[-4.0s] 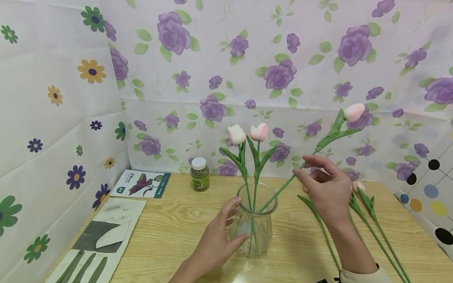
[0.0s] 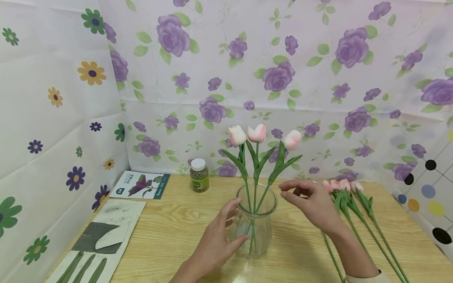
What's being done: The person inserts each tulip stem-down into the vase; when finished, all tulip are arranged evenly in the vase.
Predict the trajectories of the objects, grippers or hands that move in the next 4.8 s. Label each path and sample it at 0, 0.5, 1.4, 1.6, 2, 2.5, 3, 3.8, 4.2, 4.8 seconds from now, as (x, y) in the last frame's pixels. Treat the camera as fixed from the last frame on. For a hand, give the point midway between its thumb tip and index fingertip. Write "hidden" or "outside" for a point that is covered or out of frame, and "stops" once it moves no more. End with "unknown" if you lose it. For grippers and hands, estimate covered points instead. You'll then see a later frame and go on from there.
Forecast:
right hand: (278, 189) (298, 192) (311, 205) (312, 208) (313, 213) (313, 219) (311, 221) (310, 224) (309, 225) (304, 220)

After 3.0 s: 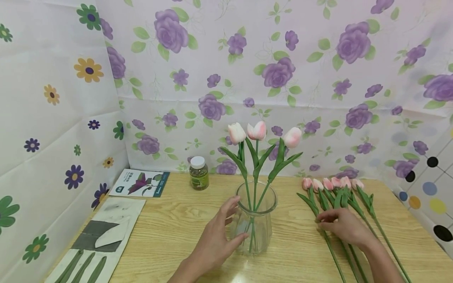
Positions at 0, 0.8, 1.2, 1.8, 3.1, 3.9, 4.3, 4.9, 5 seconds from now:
deeper pink artificial tulip: (319, 220) (318, 221) (317, 222) (314, 221) (313, 210) (311, 194) (310, 189) (314, 180) (314, 180)
right hand: (312, 219) (310, 222) (309, 223) (304, 218) (305, 208) (303, 191) (302, 185) (304, 179) (305, 178)

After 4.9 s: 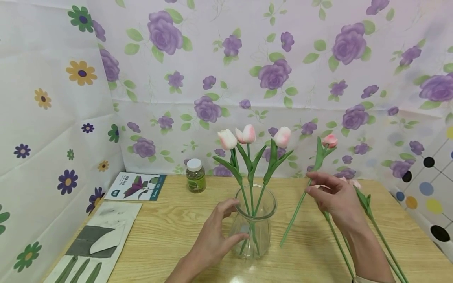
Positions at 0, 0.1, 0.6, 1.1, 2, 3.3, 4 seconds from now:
deeper pink artificial tulip: (310, 183) (310, 183) (313, 178) (318, 169) (309, 159) (285, 174) (275, 184)
right hand: (301, 181) (302, 180) (305, 173) (309, 165) (299, 158) (275, 177) (267, 184)

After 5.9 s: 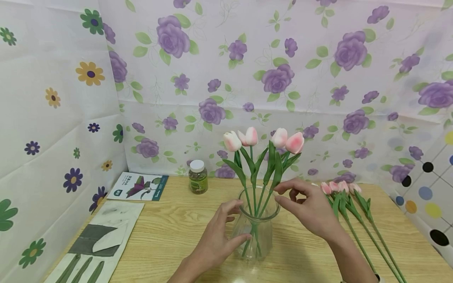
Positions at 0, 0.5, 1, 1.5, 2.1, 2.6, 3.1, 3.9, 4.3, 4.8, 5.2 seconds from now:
right hand: (271, 193) (299, 186) (315, 191) (322, 207) (325, 219) (323, 225) (322, 226) (323, 229) (321, 229) (316, 226) (316, 222)

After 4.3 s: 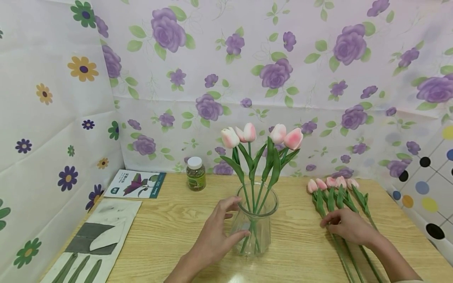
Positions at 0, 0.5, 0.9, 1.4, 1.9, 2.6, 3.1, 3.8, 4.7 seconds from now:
pale pink artificial tulip: (326, 220) (324, 218) (323, 216) (323, 212) (325, 208) (329, 200) (331, 196) (331, 190) (332, 181)
right hand: (319, 224) (314, 222) (314, 218) (314, 214) (315, 206) (320, 196) (321, 192) (321, 185) (323, 176)

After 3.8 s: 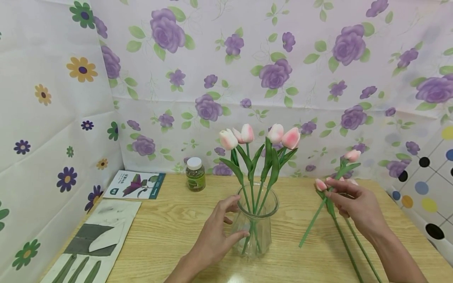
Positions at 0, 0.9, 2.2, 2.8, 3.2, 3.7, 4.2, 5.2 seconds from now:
pale pink artificial tulip: (331, 190) (332, 181) (330, 167) (330, 159) (327, 156) (318, 156) (309, 159) (293, 176)
right hand: (321, 186) (322, 176) (320, 164) (321, 156) (318, 154) (311, 153) (303, 156) (285, 173)

